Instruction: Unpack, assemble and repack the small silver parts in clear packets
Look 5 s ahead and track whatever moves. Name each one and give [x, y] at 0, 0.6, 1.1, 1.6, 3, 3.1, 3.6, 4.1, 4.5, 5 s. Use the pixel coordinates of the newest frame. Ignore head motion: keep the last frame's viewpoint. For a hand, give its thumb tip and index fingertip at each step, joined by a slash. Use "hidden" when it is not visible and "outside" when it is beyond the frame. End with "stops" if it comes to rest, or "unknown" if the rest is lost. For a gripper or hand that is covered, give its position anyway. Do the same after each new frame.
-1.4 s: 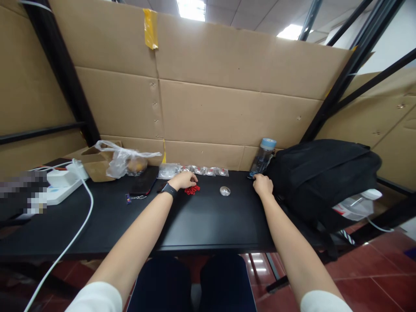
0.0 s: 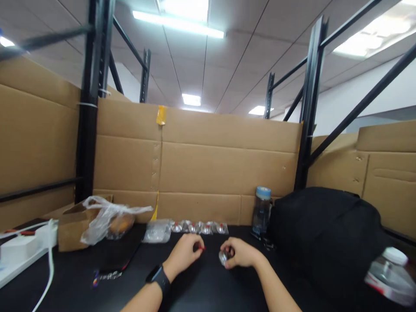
silver metal disc: [224, 257] [222, 257] [222, 256] [211, 237] [206, 235] [206, 235] [206, 236] [207, 244] [205, 256] [204, 257]
small red plastic piece: [203, 249] [199, 244] [201, 246] [204, 239] [204, 236] [204, 236] [204, 238] [206, 246] [205, 254] [204, 256]
left hand: [198, 250]/[203, 250] [198, 244]/[199, 245] [200, 245]/[200, 246] [203, 239]/[203, 240] [204, 238]/[205, 239] [204, 238]/[205, 240] [204, 238]/[204, 240] [205, 250]/[206, 245] [190, 257]/[194, 255] [190, 250]/[189, 256]
right hand: [227, 271]/[220, 252] [224, 267]/[219, 252] [224, 267]/[219, 252] [208, 248]/[208, 230] [205, 247]/[209, 239] [205, 246]/[209, 240] [207, 240]/[208, 242] [208, 243]/[208, 245] [209, 249]/[210, 252] [223, 267]/[218, 252]

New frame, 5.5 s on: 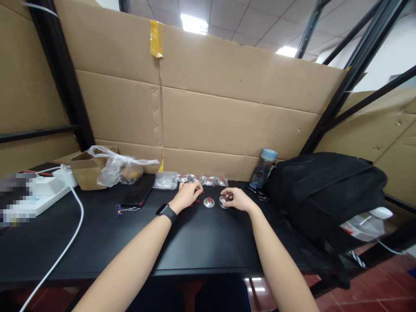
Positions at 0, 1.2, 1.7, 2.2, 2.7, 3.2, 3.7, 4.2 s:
silver metal disc: [209, 203] [209, 203] [209, 203] [209, 203] [209, 203] [208, 203] [211, 191] [212, 192]
silver metal disc: [224, 200] [213, 187] [213, 186] [212, 189] [211, 193] [202, 190] [208, 190] [210, 192]
small red plastic piece: [202, 191] [209, 187] [210, 187] [211, 190] [211, 194] [201, 190] hidden hidden
left hand: [202, 190]/[202, 192] [211, 187]/[210, 188] [210, 187]/[210, 189] [210, 189]/[210, 189] [210, 195]/[211, 195] [201, 189]/[203, 190] [206, 189]/[208, 190] [208, 191]/[209, 192]
right hand: [223, 206]/[221, 196] [209, 194]/[212, 185] [216, 185]/[211, 189] [212, 190]/[211, 195] [214, 190]/[213, 193] [211, 198]/[210, 199] [213, 188]/[213, 189] [212, 189]/[210, 185]

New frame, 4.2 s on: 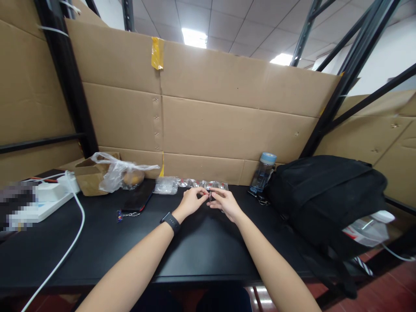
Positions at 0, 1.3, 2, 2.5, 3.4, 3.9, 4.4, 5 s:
silver metal disc: [211, 197] [226, 190] [226, 195] [221, 207] [211, 203] [209, 200] [208, 195] [207, 202]
silver metal disc: [209, 197] [226, 188] [226, 194] [221, 205] [211, 202] [209, 198] [208, 195] [207, 201]
small clear packet: hidden [209, 206] [209, 200] [209, 201] [209, 205] [210, 203] [208, 196] [207, 201]
left hand: [207, 196]/[209, 196] [202, 195]/[205, 197] [206, 211]/[214, 216] [197, 211]/[212, 216] [195, 211]/[211, 218] [203, 206]/[206, 202] [199, 195]/[204, 190] [201, 203]/[208, 201]
right hand: [211, 193]/[209, 189] [219, 192]/[221, 185] [220, 201]/[218, 191] [219, 216]/[219, 211] [212, 204]/[212, 198] [218, 203]/[212, 196] [216, 198]/[216, 197] [210, 207]/[208, 203]

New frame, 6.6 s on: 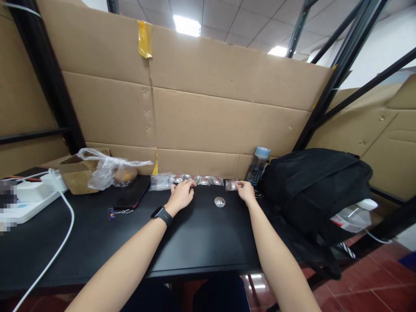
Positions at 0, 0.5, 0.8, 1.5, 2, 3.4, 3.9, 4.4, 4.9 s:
silver metal disc: [232, 185] [230, 186] [229, 186] [213, 185] [212, 185] hidden hidden hidden hidden
silver metal disc: [232, 185] [230, 185] [229, 185] [213, 184] [212, 184] hidden hidden hidden hidden
silver metal disc: [220, 202] [220, 202] [220, 202] [220, 202] [219, 200] [206, 186] [204, 185] [205, 194] [204, 202]
small clear packet: [231, 185] [230, 186] [229, 186] [213, 185] stops
small red plastic piece: hidden hidden hidden hidden [192, 198] [202, 185] [201, 185] [205, 193] [204, 200]
left hand: [191, 189]/[196, 187] [190, 193]/[193, 193] [191, 197]/[193, 198] [192, 198]/[194, 200] [191, 198]/[191, 199] [201, 186]/[202, 186] [201, 186]/[202, 187] [205, 194]/[207, 192] [187, 197]/[188, 198]
right hand: [234, 185]/[234, 184] [235, 190]/[234, 186] [232, 190]/[229, 186] [216, 192]/[215, 192] [219, 206]/[216, 196] [203, 194]/[206, 187] [206, 188]/[205, 188] [207, 192]/[207, 195] [209, 199]/[208, 195]

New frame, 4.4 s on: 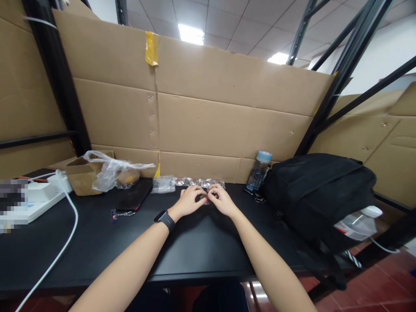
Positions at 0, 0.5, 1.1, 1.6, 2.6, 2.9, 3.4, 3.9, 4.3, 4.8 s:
silver metal disc: hidden hidden [220, 203] [210, 191] [205, 190] [207, 191] [207, 193] [205, 196] [197, 194] [199, 191]
small red plastic piece: hidden hidden [192, 195] [204, 190] [203, 190] [206, 191] [207, 193] [206, 197] [196, 193] [197, 191]
left hand: [206, 198]/[208, 195] [189, 200]/[189, 201] [192, 192]/[193, 196] [204, 192]/[205, 191] [206, 190]/[205, 193] [207, 191]/[206, 193] [206, 193]/[207, 190] [207, 200]/[207, 200] [195, 193]/[198, 196] [197, 191]/[197, 193]
right hand: [208, 195]/[208, 199] [210, 202]/[210, 199] [219, 206]/[217, 200] [205, 198]/[207, 188] [209, 190]/[207, 192] [208, 192]/[209, 195] [206, 196]/[207, 200] [209, 193]/[209, 196] [206, 207]/[205, 206] [209, 189]/[209, 191]

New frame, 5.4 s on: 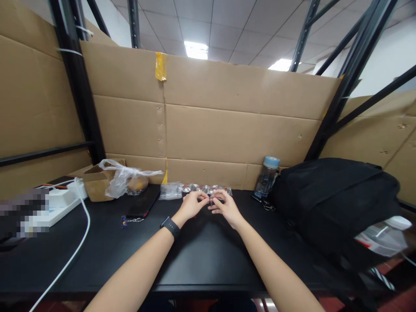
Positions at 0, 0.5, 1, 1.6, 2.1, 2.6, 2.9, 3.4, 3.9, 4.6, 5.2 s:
silver metal disc: [212, 201] [219, 200] [225, 189] [234, 191] [231, 194] [222, 205] [220, 206] [218, 207] [213, 208] [209, 207] [209, 204]
silver metal disc: [210, 201] [219, 198] [225, 188] [234, 189] [231, 192] [222, 203] [220, 204] [218, 206] [213, 206] [209, 206] [209, 202]
small clear packet: hidden hidden [168, 190] [174, 190] [213, 203] [208, 204] [207, 203] [207, 205] [207, 205] [208, 208] [211, 206]
left hand: [209, 200]/[209, 201] [183, 197]/[187, 191] [162, 195]/[164, 195] [173, 182]/[173, 183] [210, 214]/[209, 214] [209, 216]/[210, 213] [206, 217]/[213, 215] [204, 219]/[213, 218] [204, 220]/[213, 219] [198, 215]/[211, 221] [203, 207]/[204, 208]
right hand: [214, 198]/[213, 195] [212, 203]/[212, 194] [219, 192]/[219, 185] [228, 192]/[229, 186] [225, 198]/[226, 190] [217, 211]/[218, 205] [216, 212]/[216, 207] [213, 214]/[213, 209] [214, 214]/[213, 212] [212, 204]/[213, 200] [216, 208]/[214, 204]

